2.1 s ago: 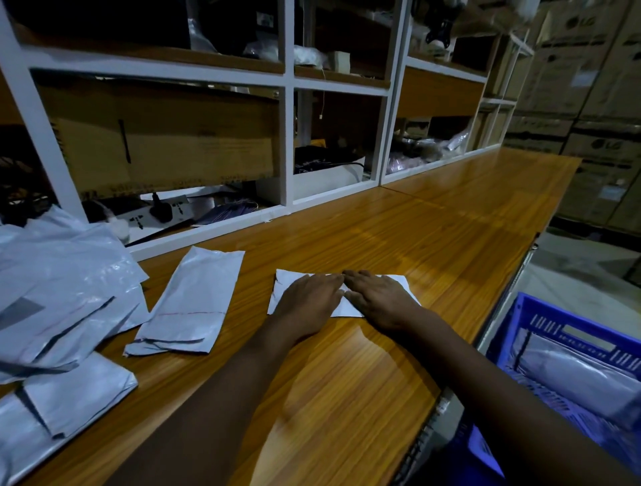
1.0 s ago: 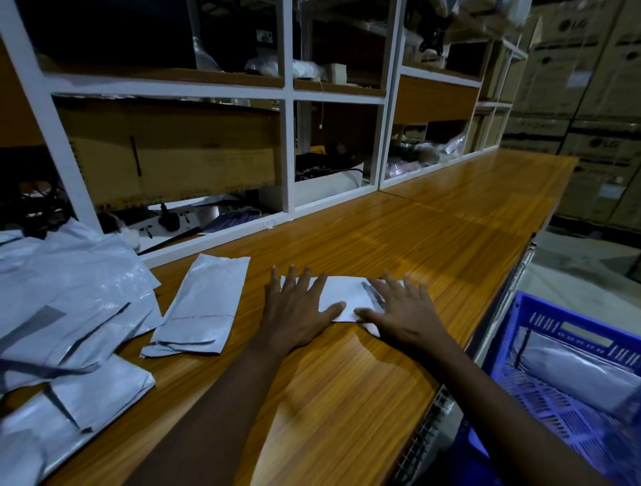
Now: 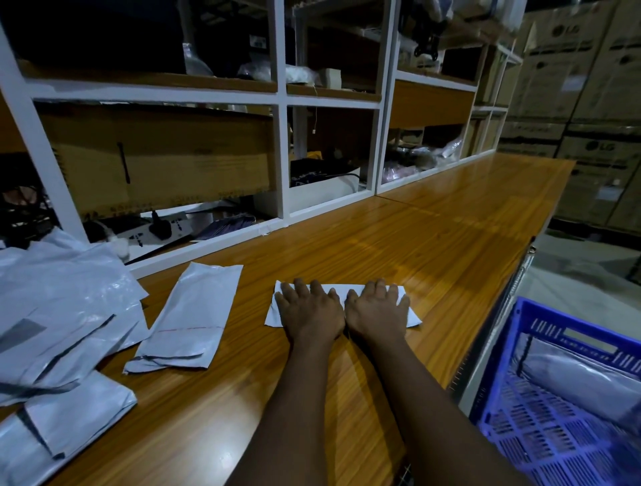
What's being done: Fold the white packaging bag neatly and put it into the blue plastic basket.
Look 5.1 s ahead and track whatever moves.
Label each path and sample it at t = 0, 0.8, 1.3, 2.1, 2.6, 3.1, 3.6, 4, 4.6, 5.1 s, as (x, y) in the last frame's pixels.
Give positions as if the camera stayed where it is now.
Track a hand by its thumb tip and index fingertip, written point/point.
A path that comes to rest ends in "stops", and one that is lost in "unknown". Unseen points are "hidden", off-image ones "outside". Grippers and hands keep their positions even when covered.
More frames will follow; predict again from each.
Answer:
white packaging bag: (344, 305) (342, 301) (343, 302) (339, 301) (337, 298) (350, 297) (431, 300) (585, 340) (576, 376) (571, 382)
left hand: (332, 290)/(310, 276) (323, 285)/(321, 271) (344, 307)/(343, 283) (339, 328)/(334, 310) (327, 320)/(324, 313) (321, 301)/(326, 292) (424, 268)/(423, 259) (576, 305)/(579, 297) (559, 352)/(553, 355) (545, 361)/(545, 355)
right hand: (351, 299)/(360, 290) (364, 283)/(368, 285) (343, 315)/(344, 280) (353, 324)/(352, 312) (360, 319)/(363, 317) (363, 318)/(372, 292) (495, 274)/(491, 289) outside (616, 381)/(619, 382) (588, 404)/(598, 392)

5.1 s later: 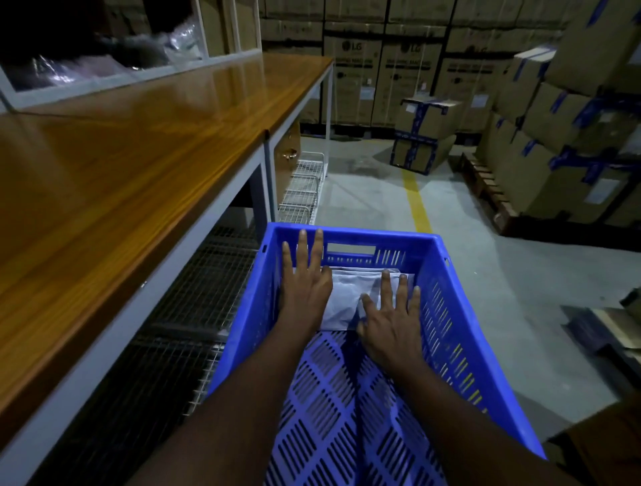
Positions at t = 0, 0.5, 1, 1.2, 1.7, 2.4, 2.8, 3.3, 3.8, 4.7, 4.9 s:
white packaging bag: (349, 299) (330, 297) stops
left hand: (316, 294)/(314, 288) (329, 267)/(304, 199) unknown
right hand: (363, 324)/(370, 302) (351, 290)/(369, 255) unknown

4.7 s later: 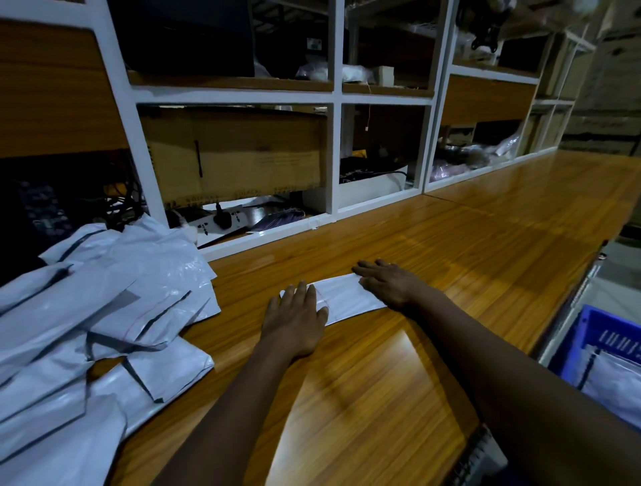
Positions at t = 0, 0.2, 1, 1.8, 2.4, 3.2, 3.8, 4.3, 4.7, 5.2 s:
left hand: (323, 305)/(310, 281) (321, 307)/(308, 282) (319, 312)/(309, 283) (321, 293)/(311, 271) (366, 303)/(366, 277) (346, 306)/(334, 282) (321, 301)/(312, 280) (345, 298)/(346, 281) (349, 315)/(336, 282) (343, 328)/(343, 293)
right hand: (360, 278)/(355, 265) (362, 277)/(354, 265) (348, 289)/(342, 273) (377, 292)/(389, 289) (369, 304)/(372, 295) (371, 306)/(375, 288) (390, 303)/(393, 288) (354, 298)/(352, 286) (355, 312)/(364, 278) (369, 320)/(359, 298)

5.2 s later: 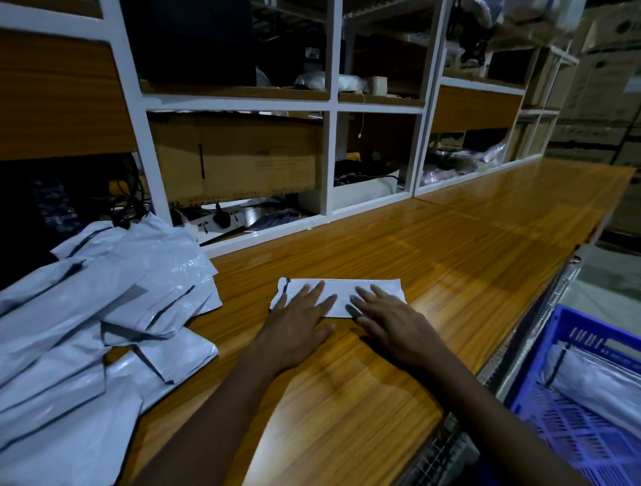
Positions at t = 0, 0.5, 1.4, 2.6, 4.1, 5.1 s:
white packaging bag: (339, 298) (338, 296) (343, 296) (345, 289) (609, 394) (568, 382)
left hand: (336, 321)/(336, 290) (325, 320)/(313, 287) (333, 294)/(330, 278) (319, 293)/(323, 289) (602, 361)/(600, 364) (626, 359)/(631, 317)
right hand: (359, 314)/(351, 294) (367, 331)/(372, 316) (355, 292)/(367, 297) (371, 315)/(367, 297) outside outside

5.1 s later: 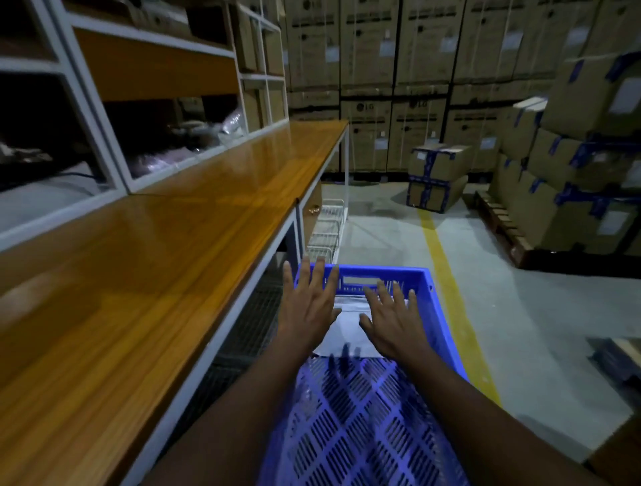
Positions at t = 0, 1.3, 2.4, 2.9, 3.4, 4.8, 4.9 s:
right hand: (363, 324)/(375, 315) outside outside outside outside outside outside

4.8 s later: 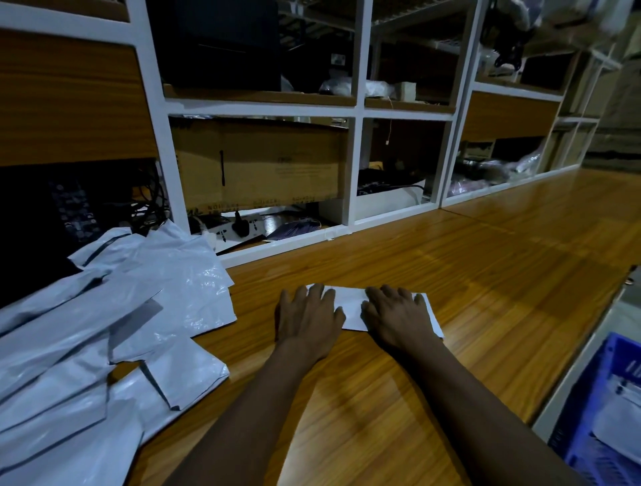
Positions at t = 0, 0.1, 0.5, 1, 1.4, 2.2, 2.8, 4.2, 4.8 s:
left hand: (340, 303)/(332, 284) (350, 305)/(343, 290) (364, 302)/(354, 288) (363, 299)/(357, 281) (343, 307)/(340, 284) (331, 302)/(315, 284) (351, 309)/(349, 288) (347, 299)/(328, 275) (357, 290)/(324, 281)
right hand: (365, 312)/(375, 311) (363, 304)/(373, 304) (363, 303)/(365, 278) (363, 306)/(366, 283) (380, 310)/(383, 302) (397, 304)/(405, 289) (370, 307)/(369, 293) (392, 320)/(404, 305) (378, 297)/(406, 306)

